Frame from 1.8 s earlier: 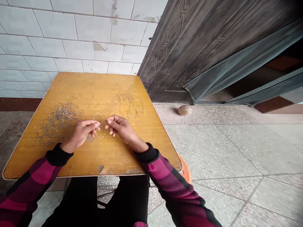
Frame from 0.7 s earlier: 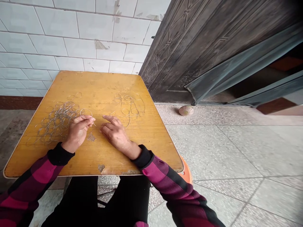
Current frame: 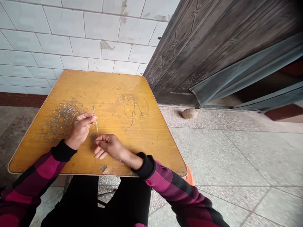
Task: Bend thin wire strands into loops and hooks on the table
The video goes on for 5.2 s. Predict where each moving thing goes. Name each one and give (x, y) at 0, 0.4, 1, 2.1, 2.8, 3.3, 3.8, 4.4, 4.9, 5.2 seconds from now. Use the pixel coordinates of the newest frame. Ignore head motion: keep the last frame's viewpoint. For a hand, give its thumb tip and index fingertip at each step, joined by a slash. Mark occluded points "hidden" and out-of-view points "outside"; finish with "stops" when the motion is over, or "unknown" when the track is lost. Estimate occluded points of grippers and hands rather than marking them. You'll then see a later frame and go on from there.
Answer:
thin silver wire strand: (97, 124) (102, 130) (103, 133) (109, 130) (105, 126) (108, 128) (110, 138) (105, 127) (103, 124) (102, 123)
left hand: (96, 118)/(92, 116) (104, 129)/(102, 128) (108, 128)/(107, 130) (109, 131)/(110, 134) (105, 126)/(104, 126) (107, 126)/(108, 129) (105, 130)/(109, 129) (103, 125)/(103, 130) (98, 118)/(98, 124) (96, 116)/(97, 121)
right hand: (93, 141)/(95, 144) (109, 123)/(107, 122) (108, 124)/(109, 126) (109, 124)/(109, 124) (106, 128)/(102, 125) (111, 122)/(111, 128) (108, 134)/(108, 137) (108, 130)/(111, 136) (104, 128)/(107, 131) (101, 129)/(104, 132)

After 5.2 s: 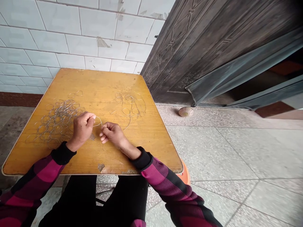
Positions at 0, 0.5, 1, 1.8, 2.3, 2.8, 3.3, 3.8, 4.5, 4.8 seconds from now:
thin silver wire strand: (99, 122) (98, 118) (95, 121) (100, 123) (106, 127) (107, 134) (107, 134) (111, 132) (117, 130) (127, 131)
left hand: (94, 116)/(95, 120) (91, 111)/(92, 116) (89, 111)/(91, 114) (90, 111)/(92, 115) (101, 120)/(102, 123) (103, 122)/(104, 127) (106, 125)/(107, 129) (107, 124)/(107, 124) (119, 145)/(117, 147) (120, 154)/(115, 161)
right hand: (98, 129)/(102, 131) (95, 127)/(98, 132) (92, 136)/(96, 139) (94, 149)/(96, 149) (111, 130)/(111, 129) (108, 130)/(106, 130) (109, 132)/(110, 132) (113, 125)/(116, 126) (119, 126)/(119, 127) (129, 121)/(130, 123)

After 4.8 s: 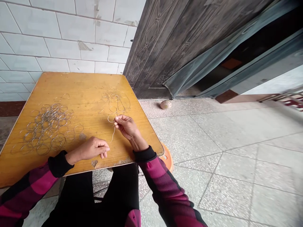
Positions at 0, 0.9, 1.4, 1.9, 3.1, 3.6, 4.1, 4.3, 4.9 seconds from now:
thin silver wire strand: (114, 127) (136, 124) (134, 121) stops
thin silver wire strand: hidden hidden hidden (78, 133) (80, 127) stops
left hand: (110, 148)/(107, 155) (105, 146)/(103, 151) (94, 129)/(94, 132) (60, 143)/(61, 142) (75, 127)/(74, 117) (77, 130)/(76, 125) (73, 126)/(73, 121) (73, 126)/(74, 124) (74, 125)/(73, 124)
right hand: (115, 118)/(116, 120) (135, 112)/(137, 116) (132, 129)/(130, 125) unknown

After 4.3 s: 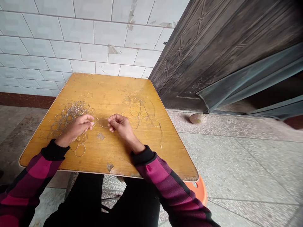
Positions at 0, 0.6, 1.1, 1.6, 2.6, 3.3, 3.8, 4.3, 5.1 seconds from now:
thin silver wire strand: (101, 124) (101, 125) (100, 123) (106, 120) (103, 122) (108, 107) (112, 107) (123, 111) (103, 117)
tangled curly wire strand: (81, 144) (82, 145) (85, 142) (84, 142) (94, 138) (83, 132) (81, 129) hidden hidden
left hand: (94, 123)/(94, 121) (94, 122)/(94, 121) (97, 122)/(96, 123) (96, 121)/(95, 124) (102, 125)/(99, 132) (91, 116)/(92, 128) (86, 111)/(86, 124) unknown
right hand: (106, 120)/(109, 122) (106, 120)/(109, 123) (105, 120)/(106, 123) (116, 112)/(118, 115) (107, 118)/(109, 119) (127, 106)/(131, 108) (135, 102)/(138, 107) (142, 100)/(146, 105) (109, 118)/(109, 120)

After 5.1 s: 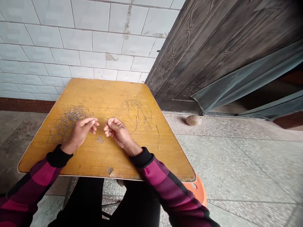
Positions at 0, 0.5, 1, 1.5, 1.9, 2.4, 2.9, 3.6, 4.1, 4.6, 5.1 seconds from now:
thin silver wire strand: (102, 120) (102, 125) (101, 126) (100, 131) (99, 128) (100, 129) (100, 129) (101, 130) (100, 135) (101, 134) (100, 129)
left hand: (96, 121)/(98, 121) (98, 125)/(101, 126) (99, 127)/(98, 133) (99, 132)/(98, 136) (98, 127)/(98, 126) (97, 129)/(97, 120) (97, 128)/(99, 130) (98, 130)/(99, 133) (98, 130)/(95, 136) (96, 129)/(94, 136) (92, 125)/(92, 133)
right hand: (108, 122)/(108, 124) (105, 124)/(105, 126) (103, 125)/(103, 129) (101, 132)/(97, 134) (102, 130)/(101, 132) (102, 135)/(102, 136) (103, 127)/(104, 131) (99, 136)/(100, 139) (102, 131)/(99, 130) (109, 131)/(107, 135) (114, 134)/(111, 134)

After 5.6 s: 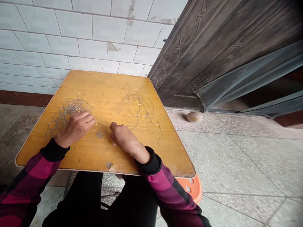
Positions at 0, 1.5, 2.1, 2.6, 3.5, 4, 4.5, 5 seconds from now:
thin silver wire strand: (101, 124) (101, 126) (104, 121) (108, 132) (115, 121) (154, 139) (151, 133) (151, 133)
left hand: (89, 119)/(90, 127) (100, 124)/(101, 124) (98, 118)/(96, 119) (104, 125)/(102, 127) (107, 151)/(105, 151) (105, 145)/(103, 147) (103, 139)/(102, 141) (85, 111)/(85, 113)
right hand: (115, 132)/(110, 129) (103, 128)/(106, 133) (106, 122)/(106, 123) (108, 118)/(110, 123) (113, 116)/(114, 119) (150, 126)/(152, 131) (156, 133)/(156, 136) (104, 146)/(104, 149)

